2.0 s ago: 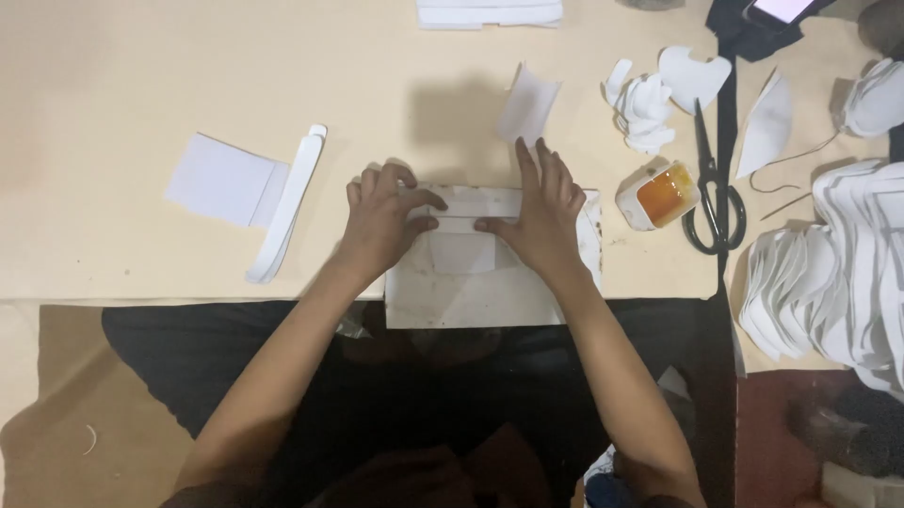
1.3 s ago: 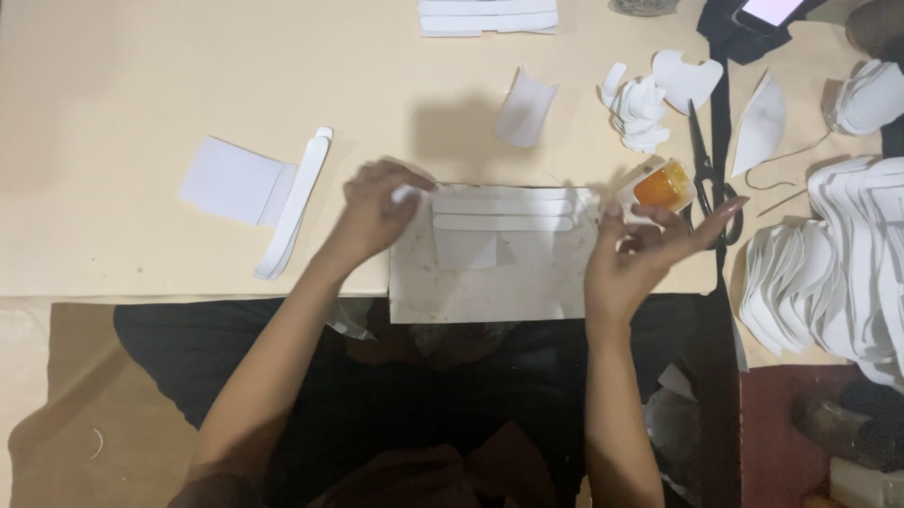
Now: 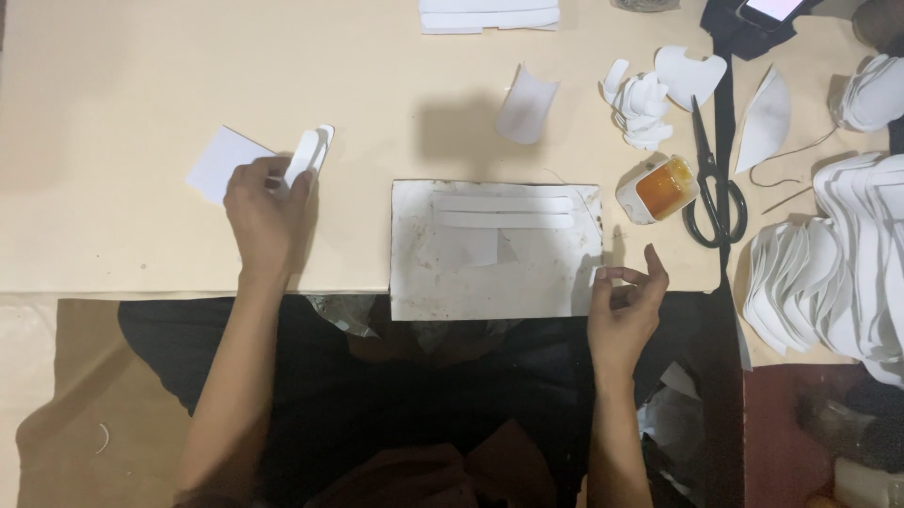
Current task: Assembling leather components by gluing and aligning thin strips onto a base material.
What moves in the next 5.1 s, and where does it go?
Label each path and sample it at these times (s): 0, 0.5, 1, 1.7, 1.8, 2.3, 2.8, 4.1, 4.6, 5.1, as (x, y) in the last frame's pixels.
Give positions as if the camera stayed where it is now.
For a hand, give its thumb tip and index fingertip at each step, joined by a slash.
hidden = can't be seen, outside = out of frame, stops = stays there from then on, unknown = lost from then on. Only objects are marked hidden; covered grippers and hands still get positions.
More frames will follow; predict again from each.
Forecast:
white leather strip: (287, 195) (422, 262) (591, 236) (494, 231) (493, 232) (491, 233) (494, 234) (502, 237) stops
left hand: (306, 175)/(286, 162) (456, 265)/(444, 255) (408, 231)/(443, 222) (408, 228)/(435, 226) (411, 230)/(436, 225) (426, 227)/(438, 221) (435, 229)/(435, 222) stops
right hand: (605, 277)/(650, 251) (556, 270)/(543, 232) (595, 219)/(578, 196) (472, 230)/(476, 220) (472, 231)/(477, 220) (471, 234)/(472, 224) (469, 234)/(473, 225) (443, 237)/(482, 153) (475, 232)/(521, 160) (445, 235)/(482, 157)

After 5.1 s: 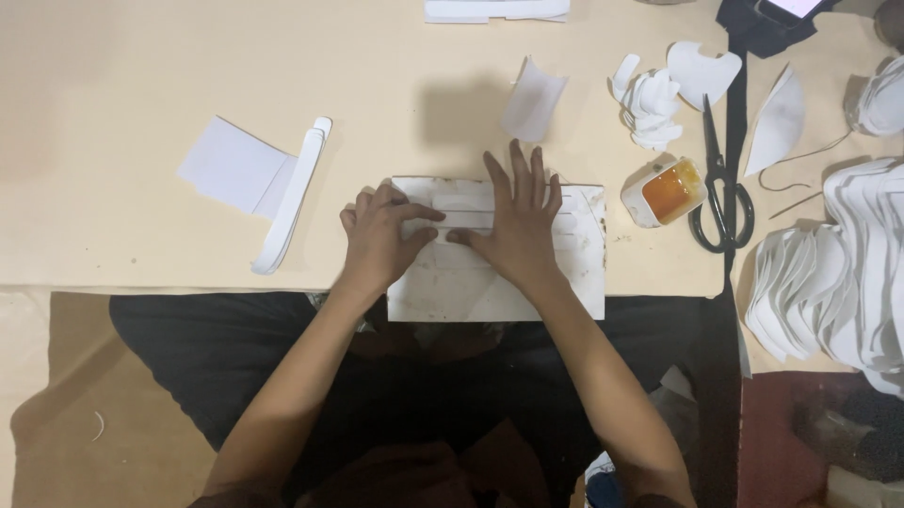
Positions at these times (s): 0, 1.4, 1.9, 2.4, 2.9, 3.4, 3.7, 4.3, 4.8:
white leather strip: hidden (273, 180) (557, 238) (495, 255) stops
left hand: (434, 233)/(436, 221) (285, 188)/(267, 190) (450, 270)/(458, 254) (426, 289)/(432, 270) (426, 298)/(432, 272) (414, 321)/(427, 287) (406, 325)/(428, 282) (406, 320)/(428, 280) (413, 317)/(428, 281)
right hand: (444, 236)/(484, 155) (577, 232)/(599, 206) (551, 228)/(543, 219) (460, 249)/(464, 238) (461, 249)/(461, 240) (461, 252)/(460, 244) (467, 257)/(467, 242) (492, 262)/(490, 250) (495, 257)/(496, 246)

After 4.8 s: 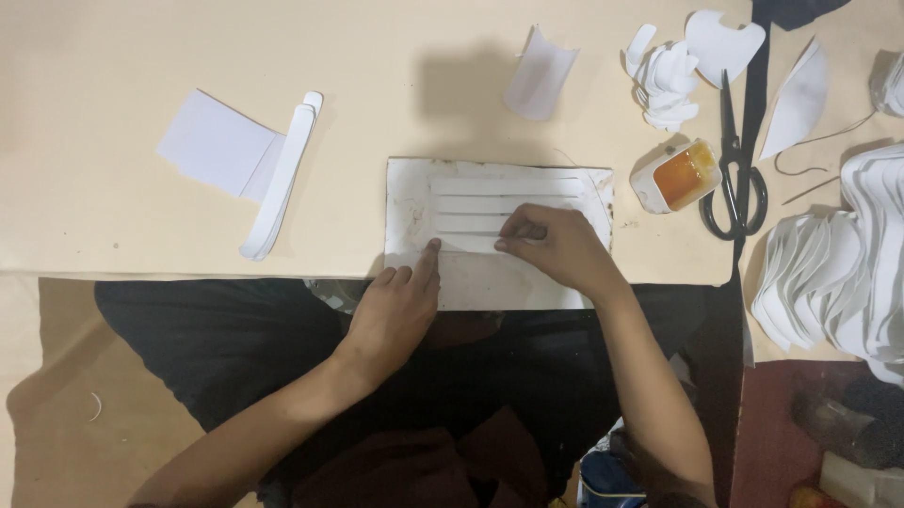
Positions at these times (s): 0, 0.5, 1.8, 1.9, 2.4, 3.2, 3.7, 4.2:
white leather strip: (501, 246) (479, 288) (505, 270) (504, 265) (470, 296) (507, 240) stops
left hand: (412, 305)/(427, 267) (419, 306)/(429, 271) (432, 298)/(430, 264) (433, 299)/(432, 265) (439, 300)/(432, 267) (435, 295)/(430, 269) (437, 292)/(430, 271) (446, 284)/(453, 246)
right hand: (499, 246)/(499, 233) (500, 315)/(494, 305) (517, 279)/(530, 263) (519, 275)/(535, 259) (481, 311)/(488, 293) (539, 241)/(561, 227) (538, 245)/(562, 231) (533, 233)/(591, 200)

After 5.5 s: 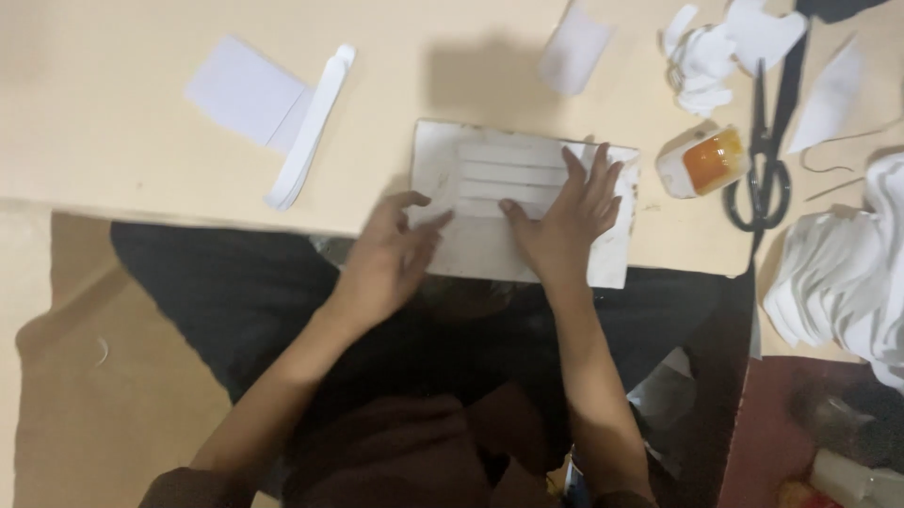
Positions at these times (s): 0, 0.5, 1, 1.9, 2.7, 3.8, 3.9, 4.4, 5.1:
white leather strip: hidden hidden hidden (388, 330) (383, 121) stops
left hand: (432, 242)/(449, 222) (334, 293)/(344, 293) (364, 232)/(351, 235) (383, 342)/(395, 327) (461, 175)/(429, 165) (483, 175)/(482, 174) (483, 174)/(481, 171) (494, 12)/outside outside
right hand: (503, 208)/(567, 152) (505, 199)/(531, 168) (473, 238)/(486, 214) (547, 264)/(561, 243) (533, 172)/(534, 155) (483, 174)/(489, 150) (485, 174)/(490, 147) (553, 176)/(554, 156) (613, 214)/(619, 198)

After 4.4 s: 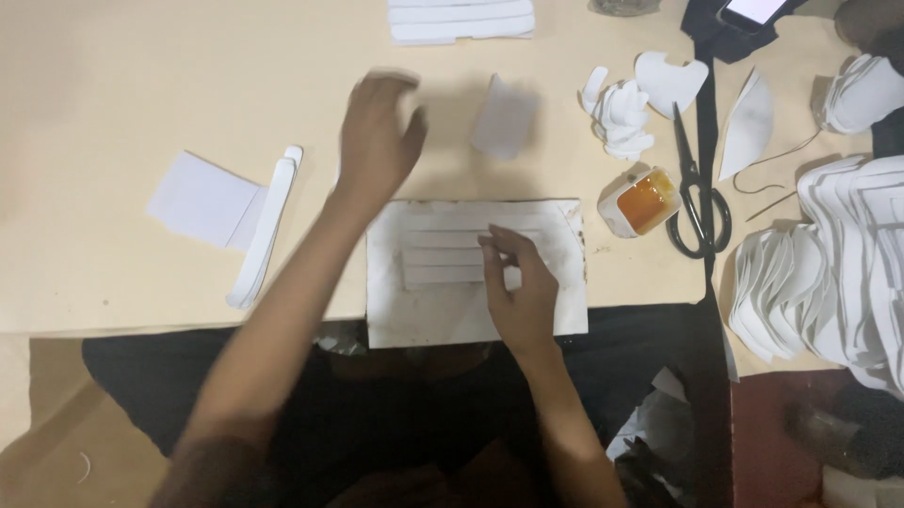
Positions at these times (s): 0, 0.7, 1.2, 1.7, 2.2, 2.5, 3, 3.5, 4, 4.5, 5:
stack of white leather strips: (267, 227) (267, 227) (267, 227) (267, 227) (267, 227) (267, 227) (267, 227) (267, 227) (273, 217) (261, 224) (238, 202)
left hand: (417, 111)/(415, 86) (462, 31)/(449, 6) (438, 8)/outside (435, 12)/outside (467, 30)/outside (397, 175)/(405, 153) (418, 310)/(418, 290) (280, 212)/(265, 195) (291, 199)/(272, 189) (267, 186)/(240, 172) (243, 162)/(239, 149)
right hand: (490, 251)/(489, 230) (559, 271)/(562, 255) (559, 272)/(560, 257) (568, 276)/(571, 262) (559, 275)/(562, 256) (560, 279)/(570, 262) (467, 280)/(468, 259) (470, 296)/(476, 274) (477, 311)/(484, 288) (484, 309)/(492, 288) (527, 290)/(537, 272)

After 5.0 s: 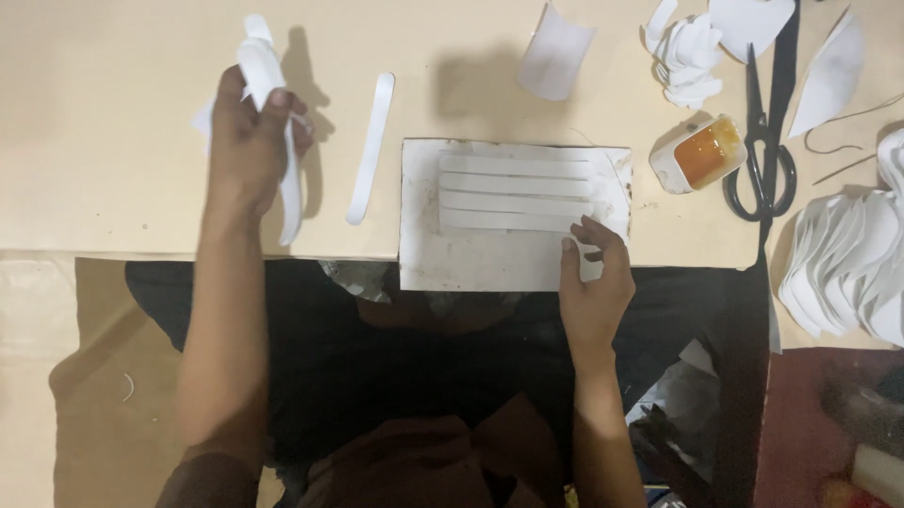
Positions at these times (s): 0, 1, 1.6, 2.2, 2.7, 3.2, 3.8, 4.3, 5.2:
white leather strip: (513, 222) (520, 219) (466, 303) (607, 170) (458, 58) stops
white leather strip: (371, 148) (371, 148) (371, 148) (369, 135) (338, 119) (574, 280) (503, 215) stops
stack of white leather strips: (275, 127) (332, 107) stops
left hand: (280, 86)/(275, 72) (484, 204)/(497, 214) (448, 202)/(508, 201) (382, 121)/(369, 97) (333, 119)/(335, 120) (445, 241)/(464, 226) (412, 219)/(444, 211) (415, 220)/(443, 210) (440, 218)/(444, 209)
right hand: (571, 240)/(583, 222) (566, 218)/(609, 194) (475, 365)/(472, 360) (587, 167)/(640, 134) (497, 134)/(516, 92) (585, 218)/(573, 201) (470, 211)/(469, 202) (468, 214)/(474, 206) (515, 214)/(519, 205)

